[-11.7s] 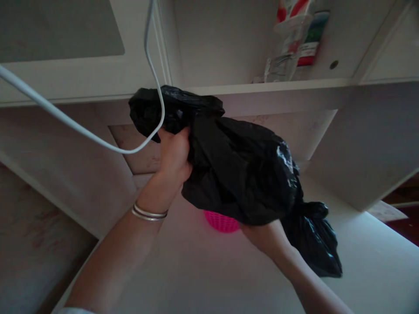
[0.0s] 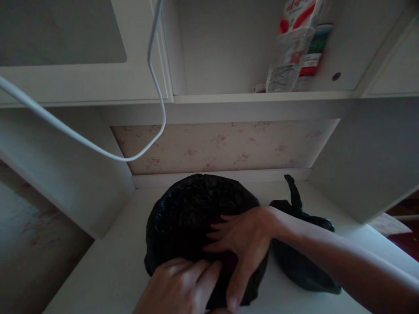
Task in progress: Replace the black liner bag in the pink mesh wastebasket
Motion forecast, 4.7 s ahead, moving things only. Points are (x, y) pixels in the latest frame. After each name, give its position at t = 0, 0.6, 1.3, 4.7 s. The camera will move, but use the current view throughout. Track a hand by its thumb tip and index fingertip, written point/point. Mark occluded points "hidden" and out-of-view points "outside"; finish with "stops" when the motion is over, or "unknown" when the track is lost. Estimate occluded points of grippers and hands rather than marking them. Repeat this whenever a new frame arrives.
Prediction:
left hand: (216, 308)/(216, 277) (161, 277)/(187, 243) (152, 253)/(182, 238) unknown
right hand: outside/(205, 254) (249, 285)/(242, 260) (239, 281)/(227, 263) unknown

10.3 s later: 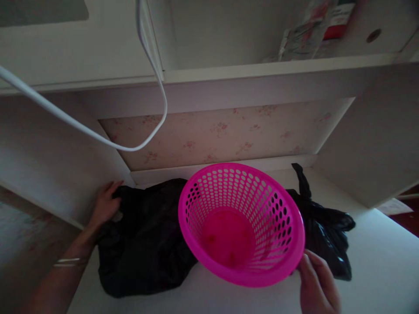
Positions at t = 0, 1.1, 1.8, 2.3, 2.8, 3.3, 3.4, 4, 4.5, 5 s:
empty black liner bag: (144, 240) (144, 234) (126, 248) stops
black bag filled with trash: (322, 235) (322, 235) (330, 245) (303, 241) (270, 236) (226, 230) (228, 228) (235, 232) stops
left hand: (129, 183)/(127, 177) (164, 240)/(165, 228) (192, 275)/(194, 266) (196, 276)/(196, 263) (195, 273)/(199, 266) (174, 279)/(189, 283) (207, 252)/(220, 256) (224, 218)/(224, 208) (222, 218)/(221, 218) (224, 218)/(221, 200)
right hand: (299, 256)/(294, 254) (336, 161)/(338, 174) (312, 202)/(308, 205) unknown

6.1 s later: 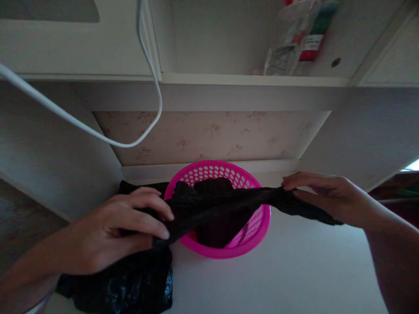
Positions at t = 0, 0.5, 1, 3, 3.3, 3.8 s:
black bag filled with trash: (217, 211) (216, 212) (221, 230) (220, 214) (223, 211) (223, 210)
left hand: (152, 232)/(165, 237) (190, 245)/(202, 218) (171, 287)/(172, 296) unknown
right hand: (289, 193)/(281, 194) (259, 211)/(243, 190) (278, 270)/(268, 278) (264, 166)/(258, 165) (249, 169)/(244, 177) (254, 170)/(254, 180)

